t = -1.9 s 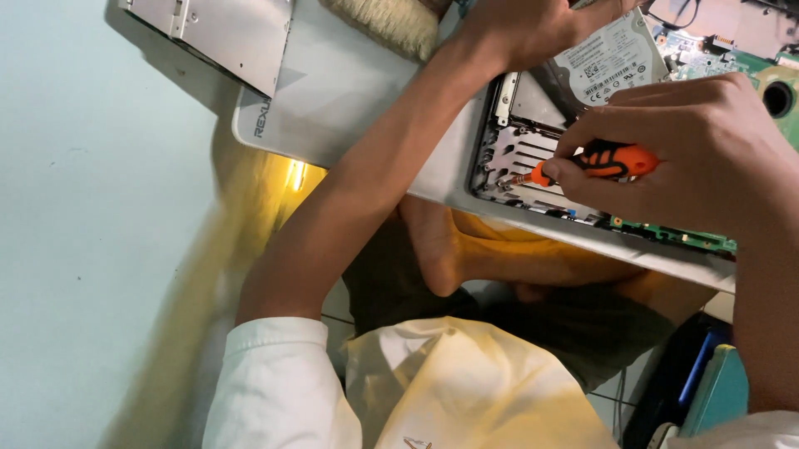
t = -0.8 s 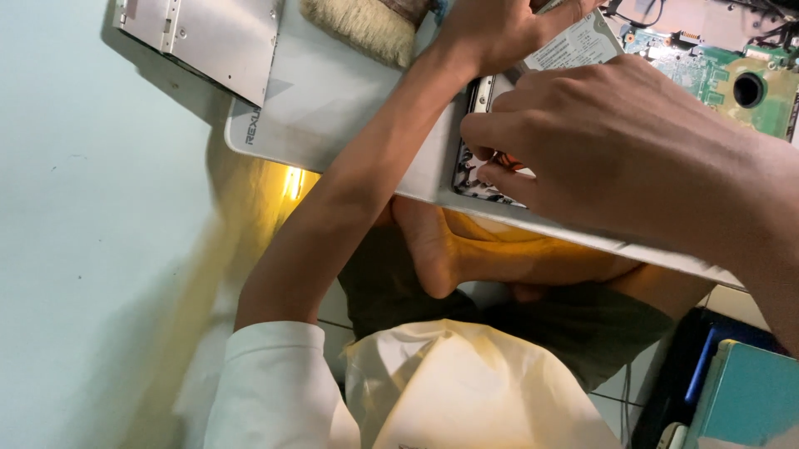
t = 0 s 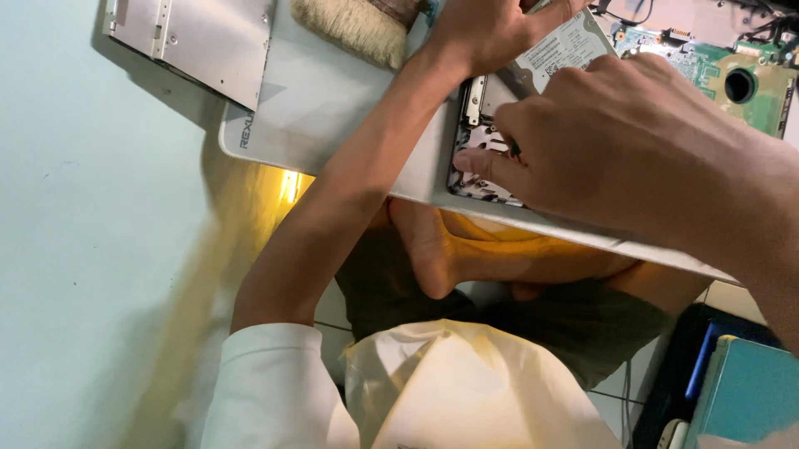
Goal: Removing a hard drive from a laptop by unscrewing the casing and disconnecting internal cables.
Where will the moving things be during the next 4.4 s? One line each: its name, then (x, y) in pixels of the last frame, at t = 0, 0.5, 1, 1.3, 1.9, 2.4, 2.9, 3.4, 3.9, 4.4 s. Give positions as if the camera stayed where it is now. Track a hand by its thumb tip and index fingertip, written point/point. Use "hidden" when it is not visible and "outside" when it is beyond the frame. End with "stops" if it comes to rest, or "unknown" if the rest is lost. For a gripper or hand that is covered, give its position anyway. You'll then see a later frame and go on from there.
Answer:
orange and black screwdriver: (513, 150) (515, 150) (517, 150) (519, 150) (512, 146) (532, 126) (493, 162) (526, 151) (544, 146) (502, 178)
left hand: (582, 3)/(560, 4) (580, 2)/(534, 26) (586, 0)/(548, 17) outside/(559, 9) outside/(552, 8) outside outside outside/(555, 10) outside/(549, 14) (581, 2)/(549, 16)
right hand: (469, 155)/(540, 149) (480, 152)/(514, 154) (487, 144)/(529, 150) (484, 161)/(521, 129) (491, 169)/(506, 116) (548, 145)/(536, 117) (500, 185)/(481, 146) (501, 164)/(510, 137) (556, 154)/(539, 139) (505, 192)/(478, 163)

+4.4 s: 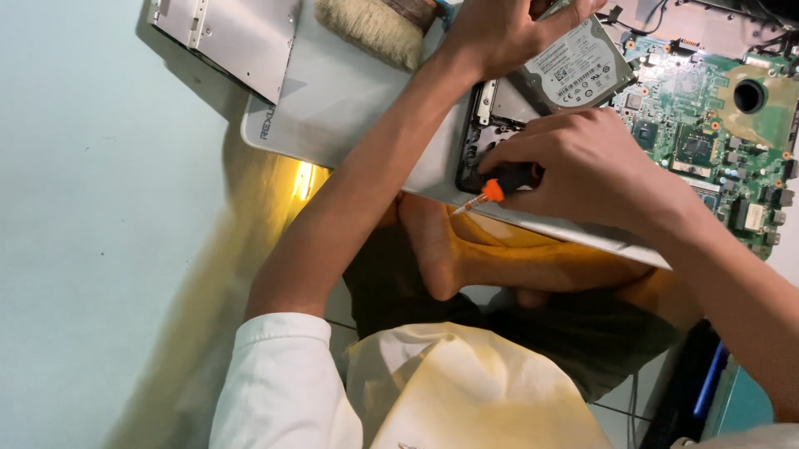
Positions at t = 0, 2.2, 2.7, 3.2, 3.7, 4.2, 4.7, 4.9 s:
orange and black screwdriver: (512, 181) hidden hidden (750, 20) (786, 37) (794, 40) (796, 35) (788, 39)
left hand: (595, 5)/(562, 20) (570, 22)/(555, 23) (574, 21)/(565, 13) (593, 8)/(577, 15) outside/(759, 4) (743, 39)/(761, 18) (755, 25)/(780, 16) (728, 42)/(759, 21)

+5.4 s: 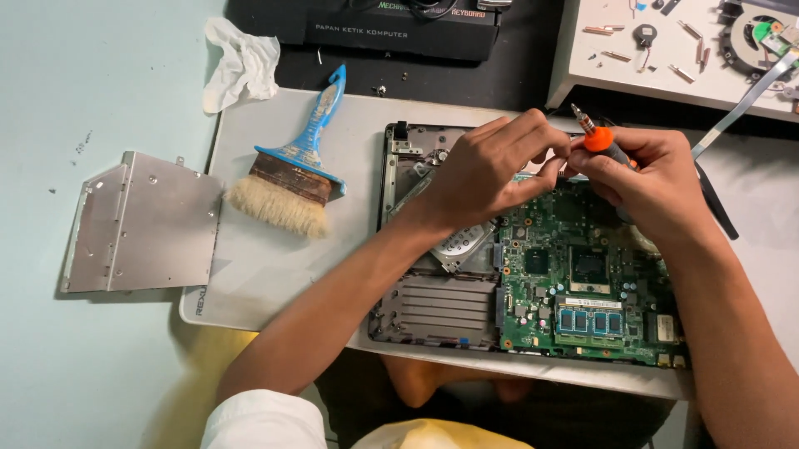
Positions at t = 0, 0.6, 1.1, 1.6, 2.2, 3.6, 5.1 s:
orange and black screwdriver: (607, 148) (614, 147) (613, 153) (619, 154) (619, 157) (622, 180) (783, 143)
black tweezers: (715, 203) (715, 203) (715, 203) (715, 203) (715, 203) (715, 203) (593, 112)
left hand: (555, 159)/(565, 150) (561, 162)/(569, 148) (572, 160)/(579, 151) (554, 123)/(558, 120) (556, 127)/(562, 125) (573, 146)/(564, 133) (607, 112)/(606, 87)
right hand: (584, 161)/(574, 151) (591, 163)/(577, 153) (581, 164)/(585, 167) (608, 155)/(602, 138) (602, 159)/(600, 146) (586, 170)/(576, 136) (720, 134)/(752, 88)

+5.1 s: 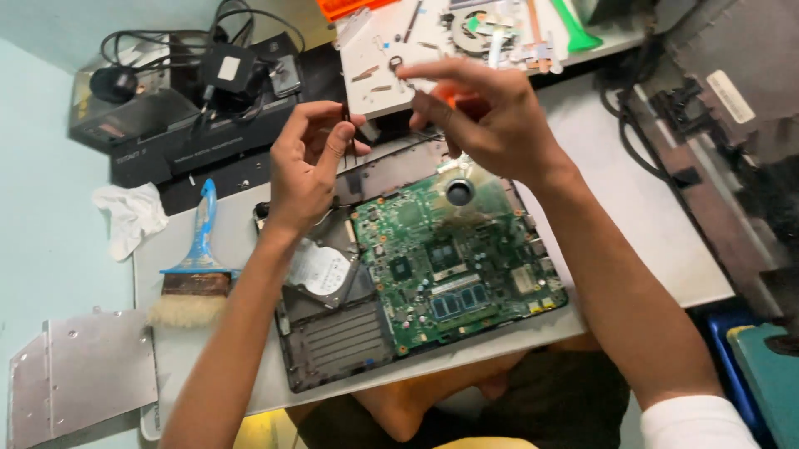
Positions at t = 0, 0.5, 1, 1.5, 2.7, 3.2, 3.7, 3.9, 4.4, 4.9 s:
orange and black screwdriver: (457, 97) (399, 154) (399, 159) (397, 161) (393, 171) (401, 174) (402, 164) (397, 165) stops
black tweezers: (348, 132) (340, 151) (342, 154) (344, 155) (341, 158) (341, 156) (338, 154) (337, 153) (333, 151) (326, 149)
left hand: (349, 130)/(343, 112) (347, 164)/(343, 150) (350, 167)/(341, 145) (351, 169)/(344, 147) (344, 172)/(347, 150) (345, 172)/(346, 149) (348, 177)/(340, 145) (349, 180)/(337, 146) (341, 176)/(335, 144) (335, 178)/(330, 146)
right hand: (418, 111)/(403, 76) (374, 161)/(355, 150) (371, 166)/(354, 154) (371, 166)/(353, 156) (368, 168)/(365, 166) (375, 158)/(361, 155) (383, 173)/(381, 168) (388, 158)/(357, 143) (388, 176)/(371, 160) (389, 163)/(381, 159)

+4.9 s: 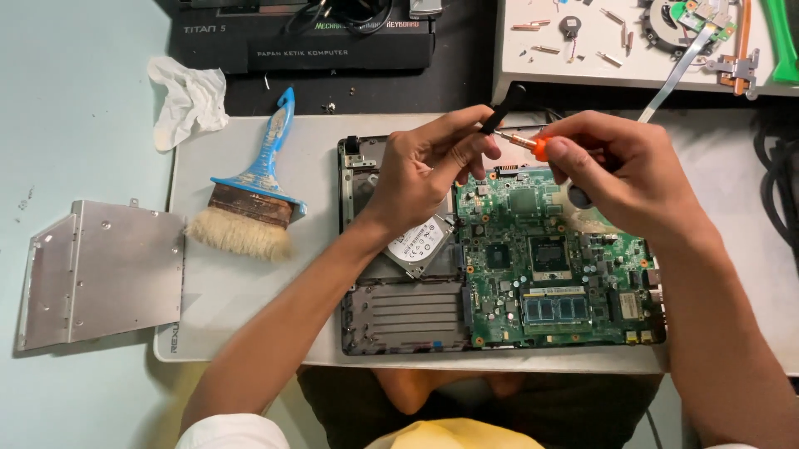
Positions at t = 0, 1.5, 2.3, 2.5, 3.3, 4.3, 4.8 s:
orange and black screwdriver: (553, 153) (572, 151) (560, 156) (564, 154) (562, 158) (563, 155) (575, 146)
black tweezers: (496, 117) (493, 108) (503, 118) (506, 120) (521, 135) (524, 141) (511, 125)
left hand: (486, 151)/(495, 113) (479, 142)/(489, 103) (493, 151)/(500, 112) (497, 154)/(504, 116) (500, 154)/(516, 120) (498, 157)/(520, 125) (500, 144)/(511, 115)
right hand: (549, 154)/(536, 146) (551, 148)/(573, 117) (532, 145)/(523, 133) (526, 148)/(537, 128) (521, 155)/(519, 153) (529, 149)/(523, 148) (539, 141)/(539, 132)

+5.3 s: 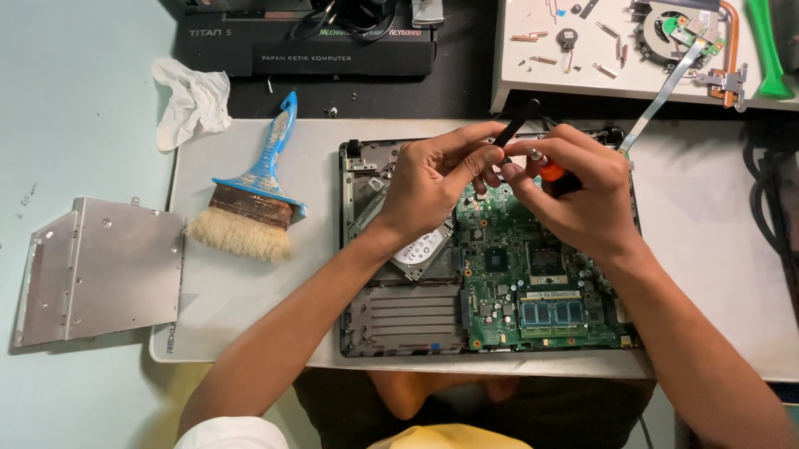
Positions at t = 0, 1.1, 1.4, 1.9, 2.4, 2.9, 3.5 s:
orange and black screwdriver: (556, 173) (561, 171) (559, 171) (549, 175) (550, 173) (550, 170) (600, 136)
black tweezers: (509, 131) (387, 92) (375, 110) (324, 136) (324, 136) (324, 136) hidden
left hand: (493, 150)/(503, 126) (373, 100)/(385, 87) (366, 115)/(377, 108) (330, 80)/(331, 75) (343, 79)/(343, 85) (346, 77)/(344, 78) (373, 121)/(376, 116)
right hand: (509, 162)/(507, 149) (515, 160)/(518, 148) (517, 160)/(517, 150) (512, 167)/(511, 154) (513, 162)/(514, 150) (514, 160)/(515, 148) (567, 124)/(571, 115)

